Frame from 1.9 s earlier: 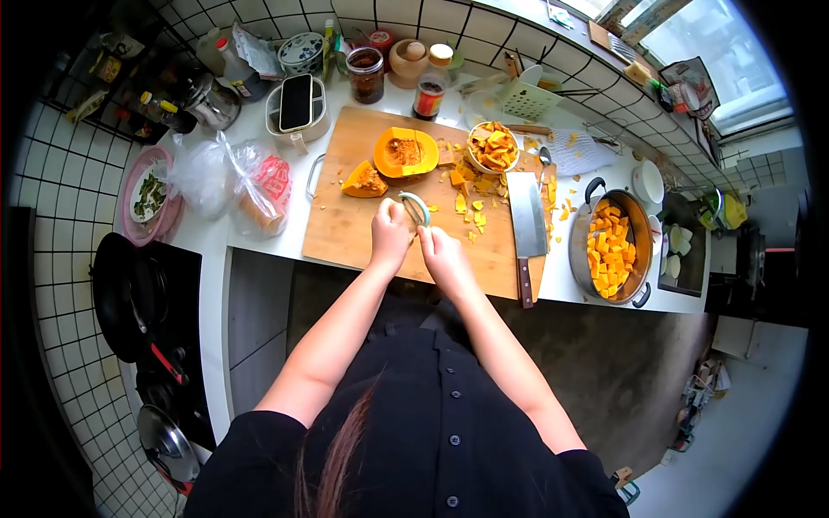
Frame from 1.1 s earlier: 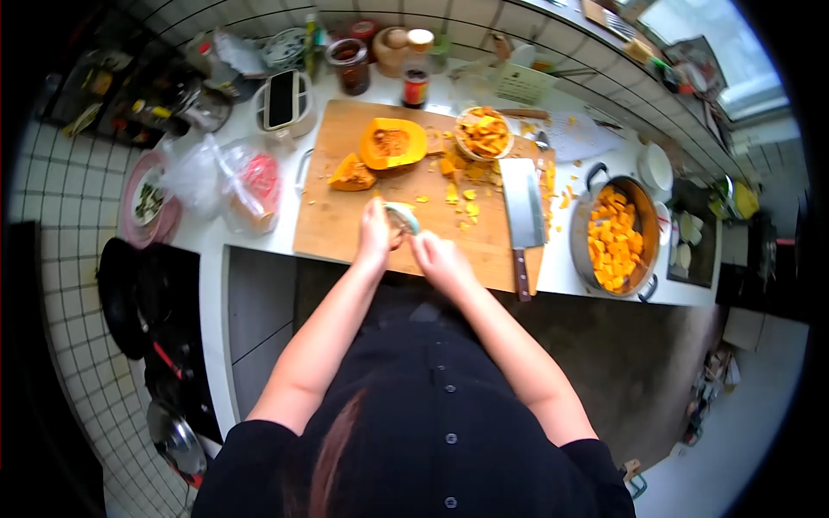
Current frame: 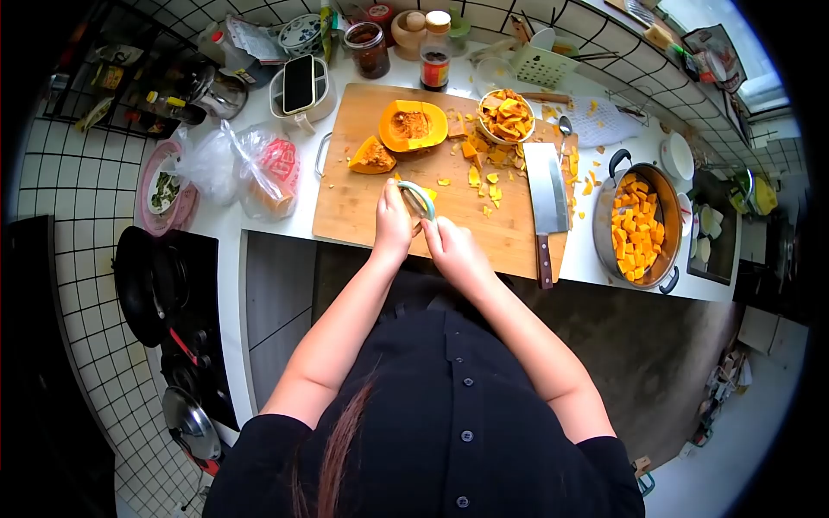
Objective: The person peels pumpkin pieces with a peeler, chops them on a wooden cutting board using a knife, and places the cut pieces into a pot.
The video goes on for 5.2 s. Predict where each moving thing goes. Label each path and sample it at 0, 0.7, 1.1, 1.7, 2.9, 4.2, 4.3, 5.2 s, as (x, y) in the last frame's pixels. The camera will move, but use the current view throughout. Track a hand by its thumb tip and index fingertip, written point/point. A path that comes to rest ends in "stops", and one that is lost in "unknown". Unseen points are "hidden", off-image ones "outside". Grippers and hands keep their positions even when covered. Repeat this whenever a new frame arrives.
small pumpkin wedge: (416, 202) (431, 199) (424, 188) (418, 188) (411, 177) (409, 180) (412, 181) (416, 204)
mint green peeler: (421, 201) (457, 180) (449, 170) (427, 190) (450, 176) (436, 201) (435, 198) (468, 179)
left hand: (388, 176)/(413, 188) (428, 194)/(432, 193) (405, 166)/(422, 170) (401, 164)/(426, 179) (412, 177)/(422, 181) (418, 219)/(416, 194) (418, 218)/(417, 191) (431, 226)/(426, 219)
right hand: (423, 224)/(432, 236) (445, 200)/(446, 213) (442, 196)/(435, 213) (435, 216)/(445, 214) (453, 201)/(454, 213) (451, 214)/(474, 206) (450, 211)/(473, 203) (476, 202)/(486, 204)

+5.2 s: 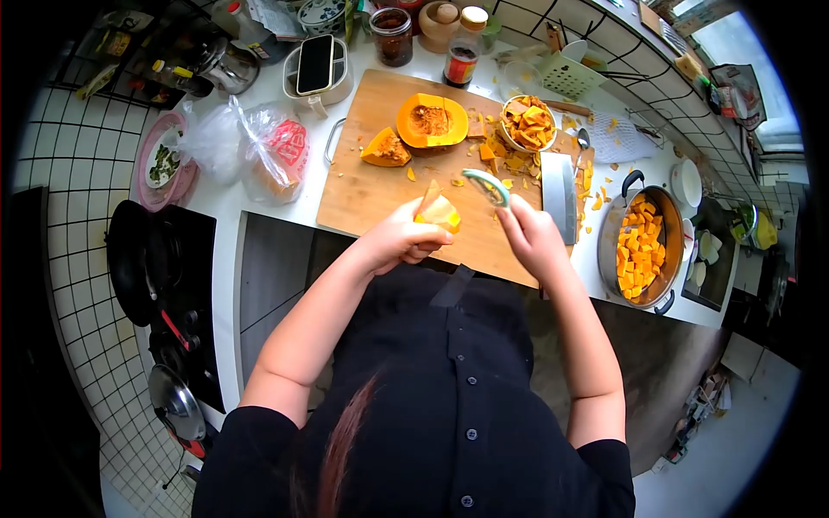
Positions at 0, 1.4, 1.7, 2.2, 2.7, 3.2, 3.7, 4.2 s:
small pumpkin wedge: (438, 211) (440, 210) (444, 216) (496, 235) (471, 225) (438, 201) (449, 204) (437, 185)
mint green peeler: (491, 189) (470, 198) (476, 190) (525, 222) (509, 202) (459, 180) (487, 171) (460, 178)
left hand: (451, 236)/(446, 227) (444, 231)/(450, 209) (442, 216)/(441, 201) (329, 60)/(316, 57) (428, 162)/(444, 189) (421, 177)/(464, 178) (442, 186)/(475, 182) (466, 205)/(468, 163)
right hand: (498, 214)/(506, 217) (454, 227)/(457, 220) (456, 219)/(462, 229) (508, 246)/(509, 256) (484, 234)/(487, 239) (448, 215)/(455, 187) (470, 202)/(474, 187) (469, 219)/(465, 221)

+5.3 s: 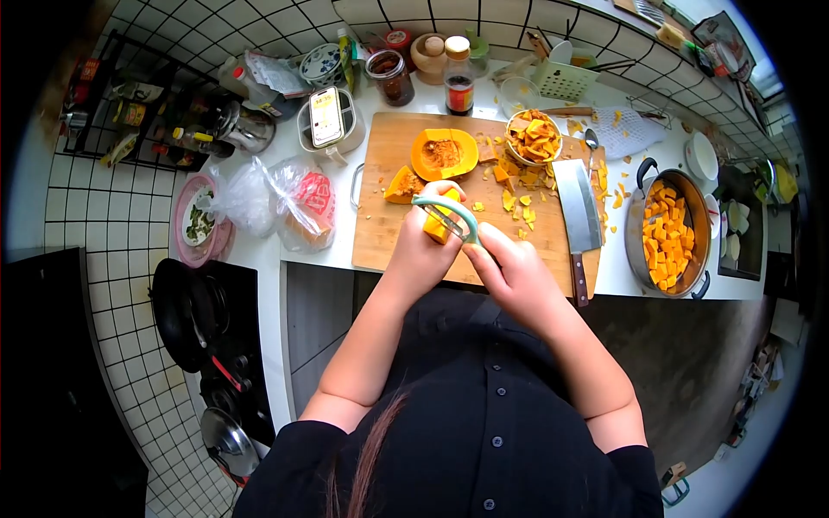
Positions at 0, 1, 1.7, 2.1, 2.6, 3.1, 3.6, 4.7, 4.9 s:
small pumpkin wedge: (440, 219) (424, 249) (441, 233) (437, 221) (474, 235) (468, 235) (468, 235) (457, 226) (455, 223)
mint green peeler: (453, 216) (552, 171) (468, 228) (513, 200) (516, 194) (512, 193) (510, 203) (461, 243) (460, 239)
left hand: (467, 226)/(462, 194) (458, 243)/(450, 212) (410, 205)/(463, 221) (432, 220)/(449, 202) (454, 231)/(467, 207) (440, 208)/(471, 214) (447, 209)/(479, 221) (434, 209)/(461, 231) (432, 205)/(464, 225)
right hand: (466, 254)/(475, 250) (547, 209)/(551, 221) (478, 273)/(480, 274) (499, 248)/(499, 260) (498, 234)/(493, 228) (503, 229)/(503, 217) (493, 245)/(499, 239) (480, 266)/(486, 252) (476, 265)/(484, 250)

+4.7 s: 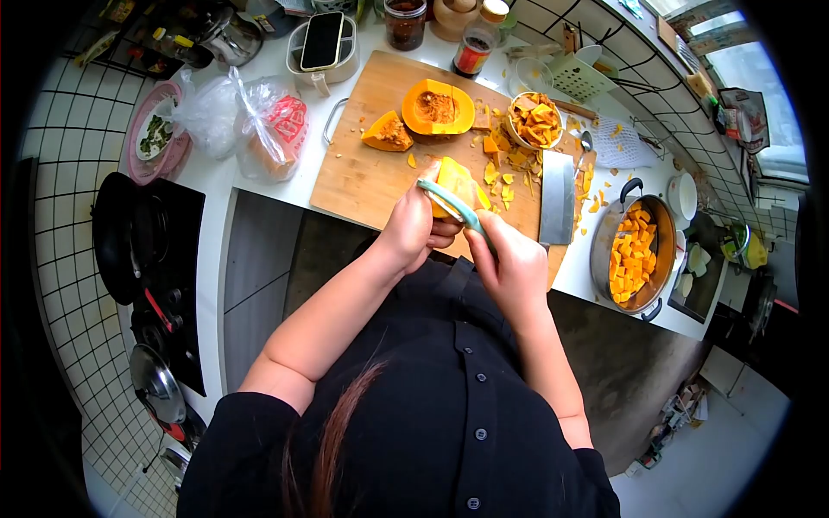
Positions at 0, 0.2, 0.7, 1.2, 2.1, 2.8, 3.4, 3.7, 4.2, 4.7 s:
small pumpkin wedge: (453, 185) (454, 181) (452, 182) (447, 177) (443, 178) (428, 172) (440, 175) (446, 177) (452, 181) (450, 174)
mint green peeler: (453, 205) (456, 201) (457, 196) (464, 175) (458, 177) (456, 158) (466, 159) (478, 156) (475, 158) (598, 159)
left hand: (432, 160)/(457, 192) (433, 156)/(462, 187) (425, 158)/(474, 177) (437, 180)/(461, 154) (448, 210)/(455, 165) (439, 193)/(440, 156) (451, 197)/(455, 164) (457, 194)/(455, 168) (457, 177)/(456, 147) (472, 172)/(457, 154)
right hand: (469, 235)/(480, 221) (467, 233)/(479, 219) (473, 226)/(490, 214) (468, 214)/(479, 206) (469, 214)/(490, 211) (456, 195)/(478, 207) (476, 193)/(498, 205) (472, 197)/(487, 209) (489, 191)/(512, 199) (584, 171)/(570, 180)

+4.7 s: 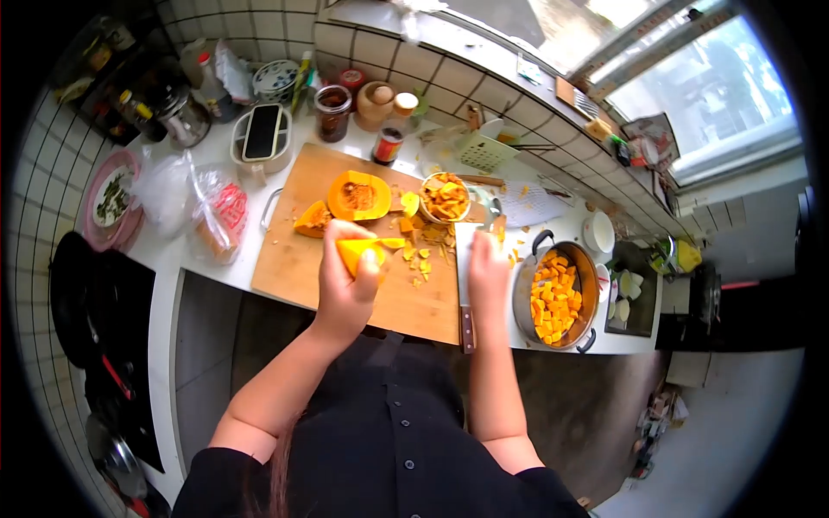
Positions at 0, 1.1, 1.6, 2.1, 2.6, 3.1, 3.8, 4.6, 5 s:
small pumpkin wedge: (361, 254) (357, 248) (355, 242) (349, 239) (355, 241) (348, 263) (348, 269) (327, 321) (377, 334)
mint green peeler: (492, 223) (388, 253) (389, 248) (385, 238) (381, 226) (373, 248) (377, 266) (354, 338) (406, 338)
left hand: (377, 251)/(366, 238) (346, 223)/(360, 228) (359, 235)/(358, 225) (356, 234)/(348, 220) (358, 235)/(352, 224) (351, 255)/(350, 247) (353, 266)/(360, 264) (329, 317)/(337, 316) (383, 329)/(387, 327)
right hand: (479, 236)/(471, 245) (385, 286)/(397, 287) (385, 279)/(400, 274) (379, 268)/(395, 265) (383, 254)/(401, 248) (376, 281)/(379, 286) (369, 293)/(367, 310) (351, 348)/(342, 365) (399, 360)/(392, 374)

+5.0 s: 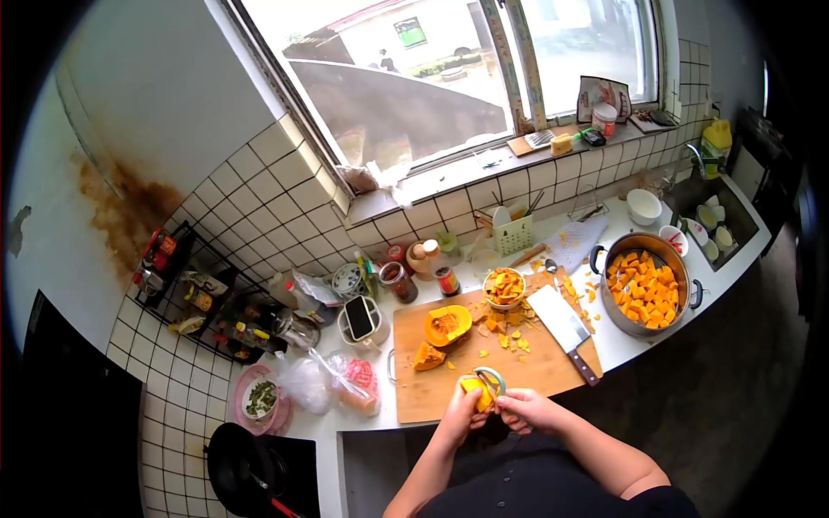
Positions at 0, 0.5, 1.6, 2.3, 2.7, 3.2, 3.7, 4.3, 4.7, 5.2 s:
small pumpkin wedge: (477, 392) (511, 387) (511, 359) (509, 360) (495, 366) (497, 359) (515, 363) (501, 367) (496, 371) (488, 364)
mint green peeler: (495, 383) (527, 374) (522, 344) (513, 343) (534, 300) (510, 337) (531, 304) (513, 357) (538, 292) (504, 375)
left hand: (478, 386)/(484, 385) (516, 383)/(515, 380) (516, 353)/(512, 347) (508, 353)/(510, 349) (492, 358)/(494, 355) (500, 353)/(492, 350) (519, 356)/(507, 353) (493, 358)/(503, 358) (481, 367)/(499, 371) (466, 372)/(487, 365)
right hand: (497, 401)/(498, 414) (536, 389)/(536, 403) (540, 363)/(534, 365) (532, 352)/(540, 343) (547, 319)/(553, 318) (531, 354)/(535, 355) (540, 323)/(546, 324) (532, 369)/(542, 362) (550, 311)/(554, 313) (522, 391)/(531, 384)

